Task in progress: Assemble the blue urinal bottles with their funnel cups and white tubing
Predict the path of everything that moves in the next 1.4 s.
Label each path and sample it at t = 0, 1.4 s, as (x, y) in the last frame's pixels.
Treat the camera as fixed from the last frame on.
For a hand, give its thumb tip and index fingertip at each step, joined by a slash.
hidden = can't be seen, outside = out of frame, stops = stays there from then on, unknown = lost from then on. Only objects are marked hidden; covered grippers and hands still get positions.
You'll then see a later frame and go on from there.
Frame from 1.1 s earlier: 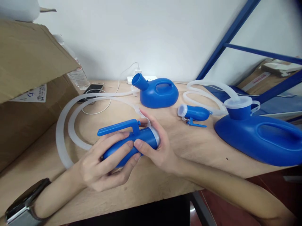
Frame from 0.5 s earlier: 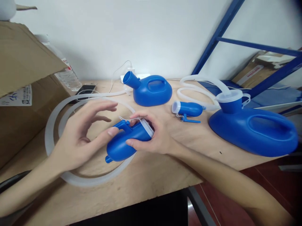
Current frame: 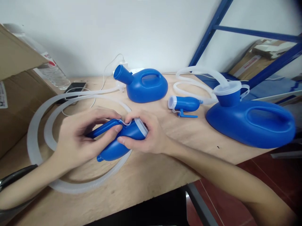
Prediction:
left hand: (120, 124)/(121, 120) (125, 118)/(124, 119)
right hand: (118, 141)/(127, 126) (124, 127)/(131, 125)

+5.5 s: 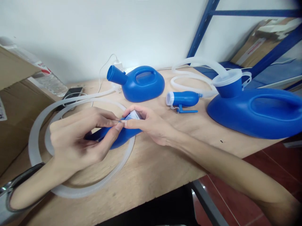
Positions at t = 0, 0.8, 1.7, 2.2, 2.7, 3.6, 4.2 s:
blue funnel cup with handle and white lid: (119, 133) (126, 130) (127, 129) (124, 122) (95, 117) (96, 131) (96, 131)
white plastic ring cap: hidden hidden hidden hidden (135, 119) (138, 118) (125, 103)
left hand: (122, 125)/(115, 132) (126, 120)/(128, 115) (124, 120)/(124, 122) (122, 108)/(120, 110) (94, 110)/(97, 112) (140, 122)/(147, 107) (133, 109)/(133, 95)
right hand: (116, 128)/(124, 117) (121, 122)/(126, 114) (119, 122)/(130, 115) (125, 105)/(124, 100) (135, 124)/(130, 113) (133, 120)/(134, 112) (133, 119)/(135, 94)

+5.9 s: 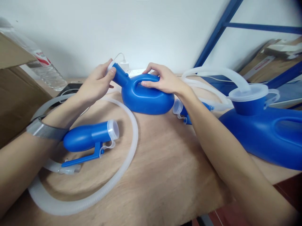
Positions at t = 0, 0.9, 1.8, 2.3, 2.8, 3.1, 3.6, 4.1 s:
blue urinal bottle: (147, 95) (150, 104) (150, 108) (150, 107) (148, 108) stops
left hand: (116, 69)/(114, 60) (122, 72)/(126, 65) (123, 75)/(116, 76) (122, 74)/(115, 77) (124, 77)/(116, 74) (126, 80)/(116, 75) (124, 79)/(114, 78) (127, 85)/(114, 73)
right hand: (141, 84)/(143, 77) (117, 77)/(109, 64) (122, 86)/(118, 68) (110, 64)/(122, 69) (112, 73)/(119, 68) (114, 75)/(120, 69) (114, 74)/(108, 73) (114, 71)/(109, 73)

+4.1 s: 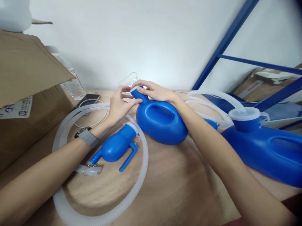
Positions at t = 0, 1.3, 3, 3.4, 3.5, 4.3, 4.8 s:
blue funnel cup with handle and white lid: (118, 144) (118, 144) (118, 144) (127, 134) (133, 131) (130, 124) (144, 137)
white plastic ring cap: (135, 89) (136, 89) (142, 90) stops
blue urinal bottle: (161, 122) (161, 123) (172, 117) stops
white corrugated tubing: (56, 144) (56, 144) (30, 150) (31, 151) (36, 154) (34, 159) (30, 167)
left hand: (143, 100)/(132, 89) (140, 98)/(131, 93) (83, 161)/(80, 159) (100, 150)/(105, 147) (106, 149)/(111, 145) (110, 149)/(111, 143) (116, 155)/(119, 147)
right hand: (135, 89)/(130, 90) (135, 96)/(129, 92) (132, 146)/(125, 130) (142, 138)/(133, 123) (146, 134)/(134, 121) (131, 141)/(125, 111) (147, 168)/(141, 121)

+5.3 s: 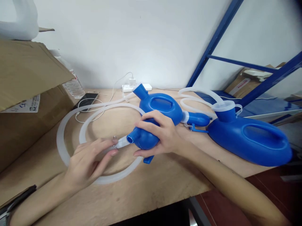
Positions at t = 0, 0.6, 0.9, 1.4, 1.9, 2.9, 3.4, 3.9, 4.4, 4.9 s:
blue funnel cup with handle and white lid: (145, 135) (143, 139) (144, 140) (144, 137) (146, 137) (143, 131) (142, 130) (141, 128) (144, 135) (140, 134)
left hand: (112, 147)/(116, 144) (113, 144)/(121, 142) (113, 143)/(117, 141) (113, 142)/(116, 138) (109, 141)/(112, 129) (108, 137)/(108, 139) (106, 136)/(107, 137) (102, 137)/(103, 139) (105, 142)/(103, 148) (103, 140)/(107, 138)
right hand: (133, 156)/(134, 128) (133, 155)/(133, 130) (137, 155)/(134, 127) (145, 150)/(135, 124) (146, 151)/(135, 124) (146, 140)/(141, 120) (147, 140)/(145, 117) (147, 139)/(147, 116) (150, 123)/(145, 120) (144, 136)/(141, 113)

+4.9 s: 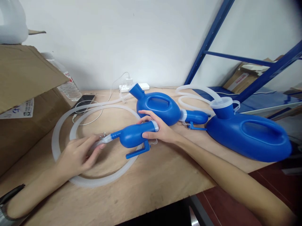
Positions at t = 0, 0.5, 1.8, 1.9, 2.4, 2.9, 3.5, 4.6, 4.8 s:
blue funnel cup with handle and white lid: (137, 134) (139, 135) (139, 131) (139, 132) (137, 129) (130, 128) (134, 124) (136, 133) (136, 134)
left hand: (100, 142)/(104, 140) (101, 145)/(101, 149) (102, 138)/(105, 135) (103, 138)/(103, 137) (104, 140)/(105, 140) (104, 141)/(108, 134) (100, 136)/(104, 128) (104, 141)/(106, 142) (103, 141)/(106, 143)
right hand: (140, 137)/(138, 113) (142, 140)/(142, 121) (142, 126)/(143, 116) (141, 126)/(142, 116) (139, 121)/(142, 114) (142, 124)/(140, 109) (148, 113)/(145, 111) (139, 131)/(143, 122) (138, 134)/(144, 122)

